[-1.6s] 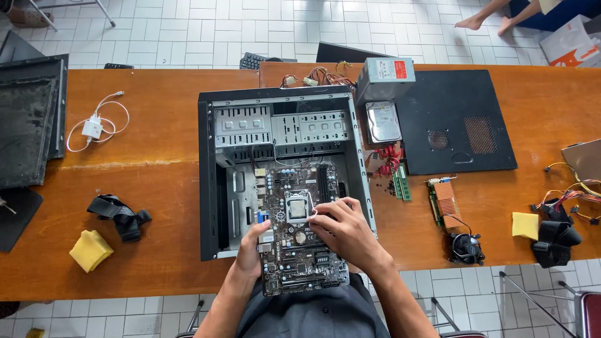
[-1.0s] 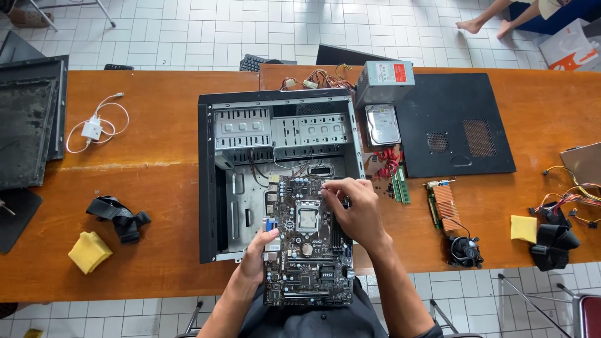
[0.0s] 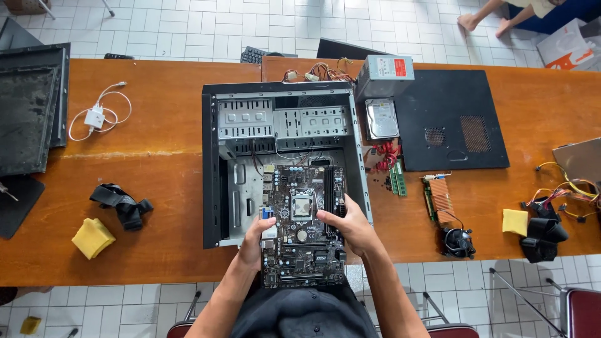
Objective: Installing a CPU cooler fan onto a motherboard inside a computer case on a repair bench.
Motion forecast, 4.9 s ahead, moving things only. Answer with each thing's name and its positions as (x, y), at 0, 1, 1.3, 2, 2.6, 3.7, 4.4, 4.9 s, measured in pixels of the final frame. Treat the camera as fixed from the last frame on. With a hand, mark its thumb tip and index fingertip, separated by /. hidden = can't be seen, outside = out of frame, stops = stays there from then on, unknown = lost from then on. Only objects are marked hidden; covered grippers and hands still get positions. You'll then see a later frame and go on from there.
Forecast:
MSI motherboard: (303, 226) (312, 221) (309, 219) (305, 217) (310, 215) (309, 211) stops
left hand: (281, 215)/(287, 206) (292, 213)/(295, 204) (290, 210)/(289, 206) (282, 209)/(287, 205) (283, 215)/(281, 211) (285, 205)/(281, 208) (289, 194)/(286, 199) (285, 202)/(292, 190)
right hand: (334, 214)/(340, 201) (333, 212)/(341, 191) (325, 210)/(335, 189) (322, 208)/(338, 185) (320, 204)/(335, 181) (313, 197)/(334, 189) (306, 204)/(312, 179) (301, 216)/(301, 193)

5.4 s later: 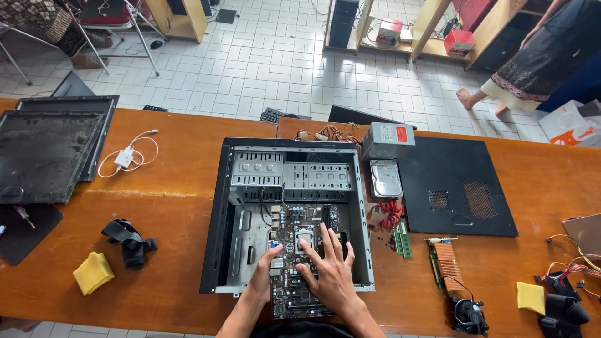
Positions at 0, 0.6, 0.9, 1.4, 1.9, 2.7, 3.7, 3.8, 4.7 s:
left hand: (281, 246)/(293, 246) (283, 243)/(294, 244) (282, 243)/(294, 243) (280, 243)/(288, 239) (281, 243)/(290, 242) (271, 248)/(276, 246) (270, 249)/(275, 245) (268, 249)/(273, 246) (277, 240)/(289, 242)
right hand: (297, 265)/(300, 239) (300, 262)/(302, 236) (299, 263)/(301, 237) (296, 261)/(298, 241) (323, 247)/(346, 227) (321, 253)/(345, 224) (323, 252)/(343, 222) (322, 252)/(342, 223) (353, 245)/(349, 238)

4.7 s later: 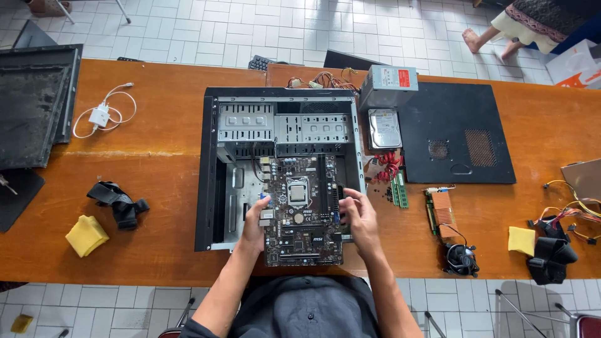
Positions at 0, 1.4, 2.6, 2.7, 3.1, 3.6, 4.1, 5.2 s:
black CPU cooler fan: (459, 259) (473, 259) (358, 193) (358, 193) (360, 191) (352, 192) (348, 190) (362, 192)
left hand: (270, 196)/(282, 197) (272, 199)/(282, 201) (269, 199)/(273, 202) (275, 198)/(280, 200) (263, 203)/(270, 202) (269, 204)/(273, 202) stops
right hand: (349, 198)/(345, 191) (453, 250)/(490, 255) (385, 185)/(347, 168) (385, 185)/(348, 168) (368, 199)/(363, 167) (336, 202)/(341, 179) (332, 203)/(354, 175) (372, 198)/(369, 172)

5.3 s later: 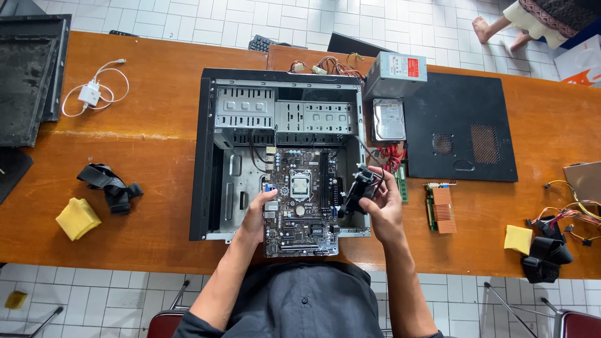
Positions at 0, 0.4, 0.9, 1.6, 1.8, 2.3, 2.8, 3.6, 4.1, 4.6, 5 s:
black CPU cooler fan: (359, 192) (359, 196) (356, 198) (347, 190) (330, 191) (308, 191) stops
left hand: (272, 193)/(276, 190) (272, 192)/(275, 190) (267, 194)/(270, 192) (272, 190)/(273, 190) (279, 192)/(281, 191) (286, 190)/(285, 191) (288, 196)/(287, 194) (289, 194)/(287, 191) (283, 199)/(284, 193) (276, 204)/(277, 195) (287, 199)/(282, 195)
right hand: (359, 201)/(373, 168) (346, 208)/(372, 173) (343, 211)/(362, 179) (355, 198)/(355, 166) (325, 213)/(326, 169) (306, 214)/(302, 166) (308, 215)/(299, 165) (307, 217)/(303, 162) (301, 215)/(314, 162) (327, 186)/(328, 178) (328, 185)/(331, 178)

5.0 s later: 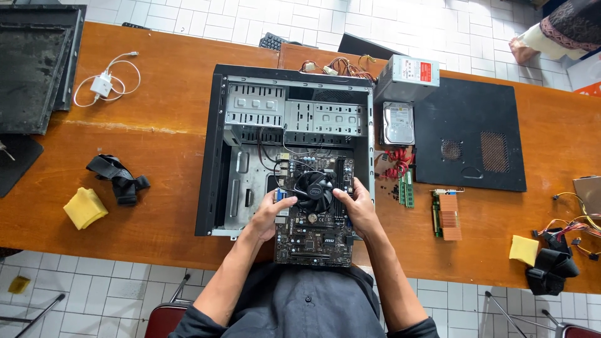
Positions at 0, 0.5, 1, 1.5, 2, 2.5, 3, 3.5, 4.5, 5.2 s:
left hand: (294, 199)/(289, 195) (298, 203)/(293, 198) (300, 204)/(296, 197) (297, 205)/(295, 196) (298, 204)/(296, 198) (294, 204)/(292, 198) (295, 203)/(292, 196) (291, 198)/(292, 191) (289, 181)/(286, 176) (291, 191)/(288, 185)

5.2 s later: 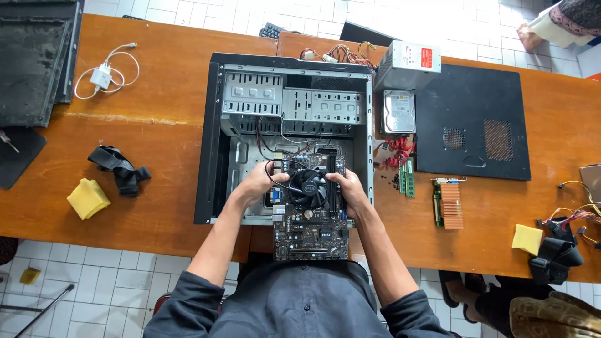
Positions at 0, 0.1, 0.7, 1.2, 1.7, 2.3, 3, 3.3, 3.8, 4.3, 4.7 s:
left hand: (289, 179)/(286, 172) (290, 179)/(288, 171) (288, 178)/(287, 169) (274, 194)/(271, 169) (291, 198)/(268, 170) (287, 196)/(268, 170) (280, 197)/(276, 174) (280, 194)/(276, 172) (281, 195)/(274, 168) (282, 199)/(278, 170) (289, 197)/(275, 172)
right hand: (326, 175)/(330, 176) (325, 175)/(330, 176) (335, 187)/(339, 176) (339, 205)/(342, 179) (338, 204)/(341, 180) (336, 186)/(339, 180) (338, 196)/(343, 178) (338, 194)/(343, 178) (342, 181)/(341, 177) (334, 179)/(340, 170) (327, 176)/(333, 168)

